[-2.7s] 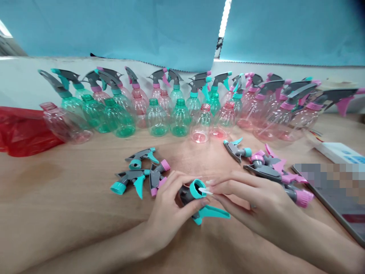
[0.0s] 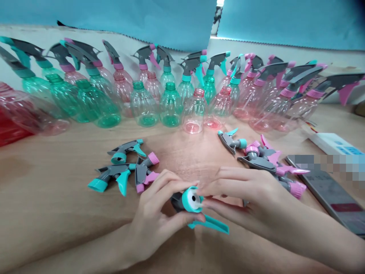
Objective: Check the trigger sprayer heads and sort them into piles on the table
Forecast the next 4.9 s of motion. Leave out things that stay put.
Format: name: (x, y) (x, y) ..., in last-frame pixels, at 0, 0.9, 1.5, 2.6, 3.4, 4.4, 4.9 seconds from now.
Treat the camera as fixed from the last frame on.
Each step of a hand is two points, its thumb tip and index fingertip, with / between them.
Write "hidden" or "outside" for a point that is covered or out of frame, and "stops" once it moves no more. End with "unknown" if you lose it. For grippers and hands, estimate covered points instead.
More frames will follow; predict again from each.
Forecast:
teal and grey trigger sprayer head: (189, 205) (190, 207) (199, 219) (197, 219) (156, 182) (122, 185) (125, 183)
white ring gasket: (193, 199) (194, 202) hidden (198, 213) (158, 178) hidden hidden
left hand: (203, 216)/(200, 188) (203, 216)/(202, 189) (204, 228)/(207, 202) (207, 230)/(207, 196) (164, 186)/(161, 167) (126, 209)/(131, 189) (218, 174)/(218, 167)
right hand: (207, 205)/(199, 204) (206, 202)/(204, 210) (203, 218)/(198, 228) (212, 219)/(207, 222) (219, 214)/(216, 210) (205, 210)/(202, 206) (255, 198)/(244, 182)

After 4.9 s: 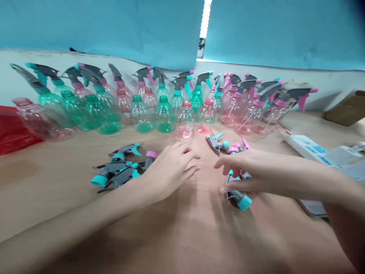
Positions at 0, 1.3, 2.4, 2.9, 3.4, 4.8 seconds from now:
teal and grey trigger sprayer head: (216, 145) (185, 186) (183, 181) (182, 180) (182, 180) (182, 184)
left hand: (200, 167)/(201, 163) (188, 194)/(193, 182) (179, 192)/(189, 198) (176, 190)/(192, 179) (176, 188)/(191, 174) (180, 192)/(192, 177)
right hand: (227, 184)/(221, 174) (198, 191)/(198, 197) (205, 200)/(204, 197) (199, 190)/(195, 189) (200, 187)/(198, 185) (196, 182)/(194, 193)

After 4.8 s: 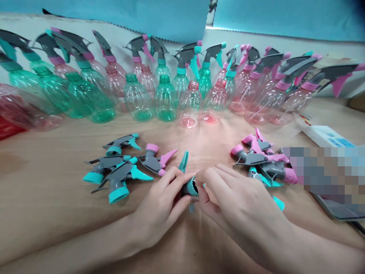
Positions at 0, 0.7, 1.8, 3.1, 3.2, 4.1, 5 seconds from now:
white ring gasket: hidden (199, 181) (195, 184) (194, 183) (194, 183) (194, 189) hidden
left hand: (186, 193)/(201, 176) (191, 192)/(198, 176) (193, 192)/(197, 177) (193, 192)/(198, 176) (191, 192)/(198, 176) (190, 195)/(201, 178) (195, 197)/(203, 178)
right hand: (207, 186)/(205, 199) (205, 180)/(208, 181) (209, 192)/(204, 187) (206, 192)/(204, 191) (205, 194)/(202, 194) (204, 189)/(199, 192) (200, 194)/(198, 196)

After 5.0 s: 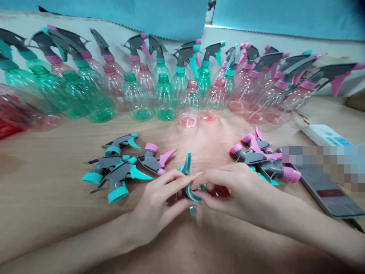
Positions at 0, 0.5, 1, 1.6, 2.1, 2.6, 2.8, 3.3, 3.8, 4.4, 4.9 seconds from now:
teal and grey trigger sprayer head: (191, 187) (191, 183) (188, 184) (153, 161) (123, 162) (138, 150) (143, 146) stops
pink and grey trigger sprayer head: (249, 157) (249, 157) (249, 157) (249, 157) (249, 157) (249, 157) (249, 157) (231, 156) (201, 170) (175, 192) (180, 198)
white ring gasket: hidden hidden hidden (159, 167) (150, 159) (143, 153) (140, 151) stops
white ring gasket: hidden hidden hidden hidden hidden hidden hidden hidden (203, 165) (177, 191) (181, 197)
left hand: (194, 196)/(203, 177) (195, 195)/(204, 176) (193, 193)/(204, 175) (158, 177)/(162, 153) (116, 167)/(133, 154) (178, 168)/(189, 165) (230, 163)/(228, 159) (233, 149)/(225, 144) (207, 176)/(207, 156) (177, 194)/(181, 179) (174, 201)/(183, 191)
right hand: (199, 193)/(197, 195) (211, 194)/(211, 205) (203, 191)/(204, 200) (209, 189)/(198, 187) (202, 193)/(192, 191) (208, 230)/(201, 225) (211, 268)/(208, 265) (217, 261)/(217, 245) (225, 209)/(220, 205) (187, 190)/(185, 192) (186, 204)/(196, 195)

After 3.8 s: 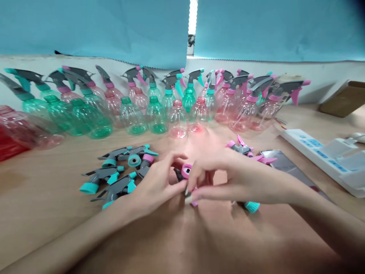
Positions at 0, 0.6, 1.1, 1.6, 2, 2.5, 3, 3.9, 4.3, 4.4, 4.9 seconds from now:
pink and grey trigger sprayer head: (185, 175) (159, 193) (164, 199) (159, 196) (159, 196) (159, 196) (163, 198) stops
white ring gasket: (187, 170) (163, 193) (169, 199) (164, 196) (170, 190) (178, 181) (187, 173) (171, 197) (167, 196) stops
left hand: (190, 180)/(190, 163) (161, 196)/(163, 181) (160, 202)/(167, 193) (158, 199)/(165, 188) (155, 198)/(164, 190) (155, 199)/(166, 187) (165, 203)/(165, 187) (167, 203)/(167, 188) stops
right hand: (193, 201)/(192, 200) (169, 190)/(166, 192) (169, 203)/(175, 193) (176, 207)/(174, 201) (171, 198)/(168, 198) (169, 200)/(167, 209) (185, 178)/(185, 185) (177, 181)/(169, 188) (176, 197)/(177, 207) (177, 197)/(177, 209) (176, 197)/(184, 203)

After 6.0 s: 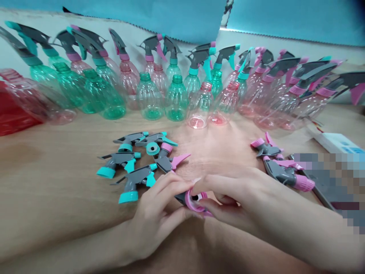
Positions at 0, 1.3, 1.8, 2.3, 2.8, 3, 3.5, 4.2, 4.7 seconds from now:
pink and grey trigger sprayer head: (193, 200) (139, 154) (159, 147) stops
teal and grey trigger sprayer head: (279, 212) (279, 212) (279, 212) (279, 212) (299, 196) (293, 198) (280, 190) (235, 200) (225, 191)
white ring gasket: (194, 199) (141, 152) (149, 149) (156, 146) stops
pink and grey trigger sprayer head: (266, 148) (266, 148) (266, 148) (266, 148) (268, 147) (269, 146) (271, 144) (249, 159) (242, 159)
left hand: (194, 207)/(199, 191) (150, 160)/(141, 146) (152, 176)/(151, 165) (185, 192)/(184, 177) (275, 199)/(287, 193) (267, 193)/(274, 186) (281, 220)/(287, 212) (239, 221)/(244, 198) (223, 200)/(235, 185)
right hand: (207, 208)/(215, 218) (239, 197)/(226, 200) (255, 195)/(244, 191) (331, 172)/(300, 148) (295, 174)/(273, 155) (285, 175)/(264, 155) (266, 152)/(266, 142) (242, 185)/(237, 159) (239, 176)/(236, 158)

